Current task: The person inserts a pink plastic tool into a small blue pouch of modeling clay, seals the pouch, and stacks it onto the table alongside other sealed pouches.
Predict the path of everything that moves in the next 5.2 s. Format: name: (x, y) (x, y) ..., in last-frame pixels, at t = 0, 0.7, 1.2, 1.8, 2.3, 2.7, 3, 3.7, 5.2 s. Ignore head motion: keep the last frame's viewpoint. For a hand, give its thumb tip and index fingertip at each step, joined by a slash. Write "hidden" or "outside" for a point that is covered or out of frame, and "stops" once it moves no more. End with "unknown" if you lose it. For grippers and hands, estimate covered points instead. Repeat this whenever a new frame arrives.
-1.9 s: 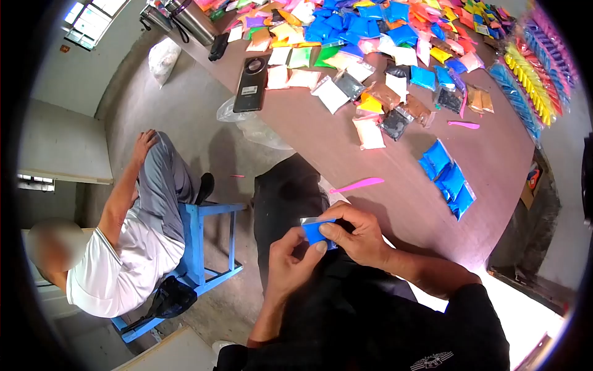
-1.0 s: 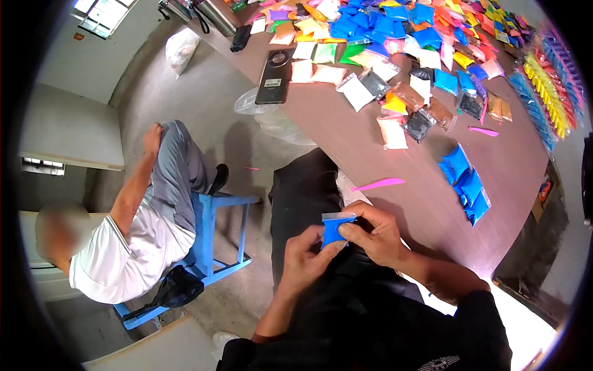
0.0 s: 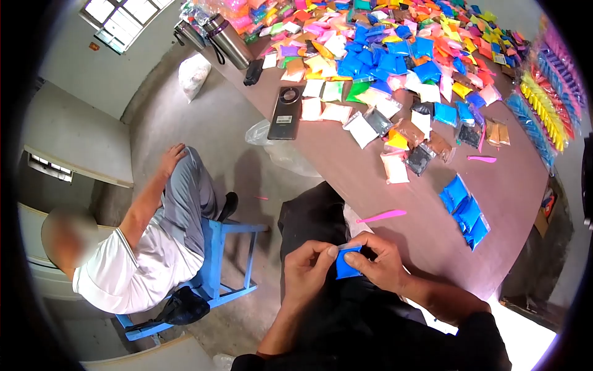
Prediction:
small blue clay pouch: (347, 262) (342, 266) (341, 267) (338, 262) (346, 267) (344, 260) (341, 259) (338, 255) (342, 254)
left hand: (331, 250)/(333, 245) (333, 258)/(335, 255) (334, 259)/(334, 254) (332, 259)/(332, 255) (333, 259)/(334, 254) (332, 258)/(333, 256) (330, 259)/(329, 259) (331, 256)/(330, 255) (331, 260)/(333, 254)
right hand: (347, 257)/(348, 251) (341, 262)/(342, 254) (341, 265)/(342, 251) (338, 269)/(338, 257) (336, 274)/(341, 264) (338, 268)/(347, 264) (338, 271)/(346, 266) (339, 268)/(341, 258) (341, 266)/(343, 259)

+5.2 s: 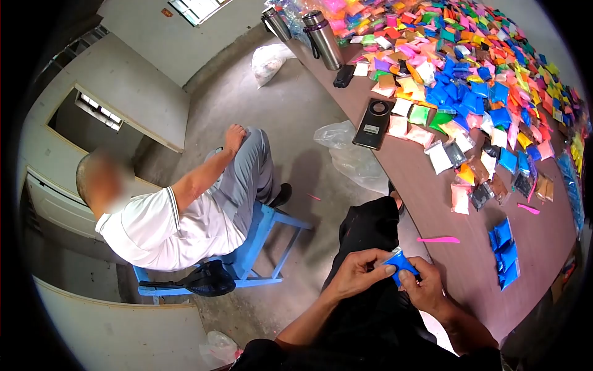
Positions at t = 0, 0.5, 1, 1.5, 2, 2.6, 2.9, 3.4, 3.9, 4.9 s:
small blue clay pouch: (401, 265) (401, 266) (398, 272) (400, 271) (399, 268) (397, 273) (396, 273) (397, 272) (401, 275) (412, 272)
left hand: (391, 268)/(393, 264) (391, 269)/(395, 263) (392, 268)/(395, 265) (392, 267)/(394, 265) (392, 268)/(395, 266) (390, 268)/(393, 267) (391, 267)/(392, 266) (391, 267)/(395, 265) (396, 275)/(400, 271) (411, 277)/(406, 278)
right hand: (399, 276)/(400, 270) (401, 273)/(401, 269) (397, 278)/(401, 274) (399, 275)/(403, 272) (402, 273)/(405, 273) (398, 278)/(402, 277) (398, 277)/(402, 274) (400, 276)/(402, 273) (408, 270)/(410, 268) (423, 264)/(424, 264)

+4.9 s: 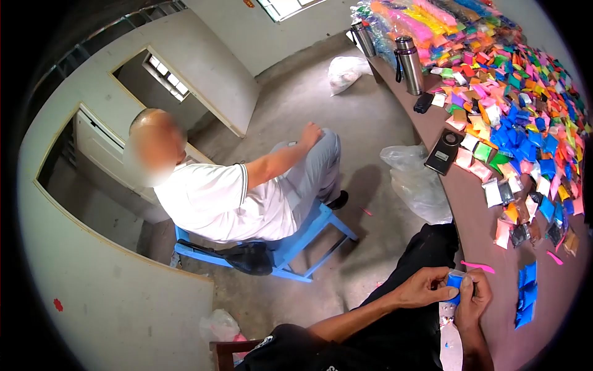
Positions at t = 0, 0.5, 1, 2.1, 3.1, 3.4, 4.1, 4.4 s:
small blue clay pouch: (454, 286) (458, 297) (459, 302) (460, 307) (471, 298) (475, 300) stops
left hand: (453, 289)/(447, 291) (459, 294)/(449, 295) (459, 302)/(453, 301) (456, 313)/(459, 307) (469, 305)/(471, 296) (477, 302)/(476, 298) (477, 303)/(475, 301) (476, 303)/(472, 302)
right hand: (465, 280)/(465, 282) (470, 292)/(470, 294) (473, 303)/(470, 303) (473, 305)/(475, 303) (478, 300)/(482, 297) (483, 302)/(486, 299) (484, 301)/(485, 303) (489, 297)/(486, 300)

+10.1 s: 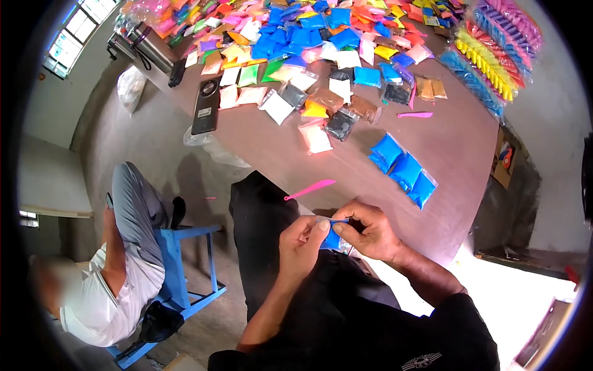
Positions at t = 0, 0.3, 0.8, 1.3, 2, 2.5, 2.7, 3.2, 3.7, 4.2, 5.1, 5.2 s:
small blue clay pouch: (331, 234) (331, 240) (360, 229) (359, 222) (360, 220) (360, 219) (359, 220) (358, 223) stops
pink plastic clay knife: (310, 189) (310, 189) (310, 189) (322, 193) (240, 174) (231, 175) (269, 186) (344, 205) (359, 209) (352, 224) (354, 219) (349, 208)
left hand: (324, 224)/(326, 224) (326, 228)/(328, 229) (308, 217)/(303, 209) (314, 200)/(312, 197) (235, 175)/(232, 174) (224, 176)/(223, 177) (261, 190)/(259, 188) (343, 204)/(336, 205) (358, 206)/(351, 210) (349, 224)/(346, 223) (349, 219)/(345, 220) (344, 209)/(341, 209)
right hand: (337, 228)/(336, 221) (338, 230)/(337, 225) (367, 223)/(366, 215) (364, 247)/(368, 230) (364, 242)/(364, 229) (368, 240)/(367, 228) (367, 242)/(365, 232) (370, 242)/(366, 234) stops

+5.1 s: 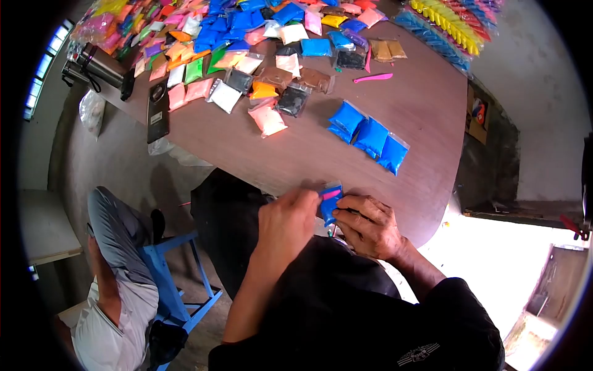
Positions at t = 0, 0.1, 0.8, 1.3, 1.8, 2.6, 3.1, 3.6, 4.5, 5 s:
small blue clay pouch: (330, 205) (329, 205) (333, 206) (329, 206) (330, 203) (325, 202) (324, 201) (322, 201) (317, 211) (315, 214)
pink plastic clay knife: (323, 198) (316, 187) (330, 197) (317, 209) (296, 203) (290, 209) (316, 217) (289, 199) (204, 233) (206, 200)
left hand: (316, 199)/(312, 200) (309, 189)/(306, 190) (324, 199)/(321, 199) (312, 212)/(308, 212) (292, 207)/(289, 207) (287, 217)/(286, 216) (309, 225)/(307, 224) (289, 204)/(284, 213) (202, 242)/(206, 240) (203, 204)/(208, 206)
right hand: (345, 221)/(340, 213) (346, 221)/(340, 213) (344, 223)/(341, 216) (343, 222)/(340, 210) (340, 220)/(339, 200) (336, 210)/(338, 200) (336, 207)/(338, 199) (335, 208)/(339, 201) (334, 221)/(334, 209) (316, 225)/(312, 204)

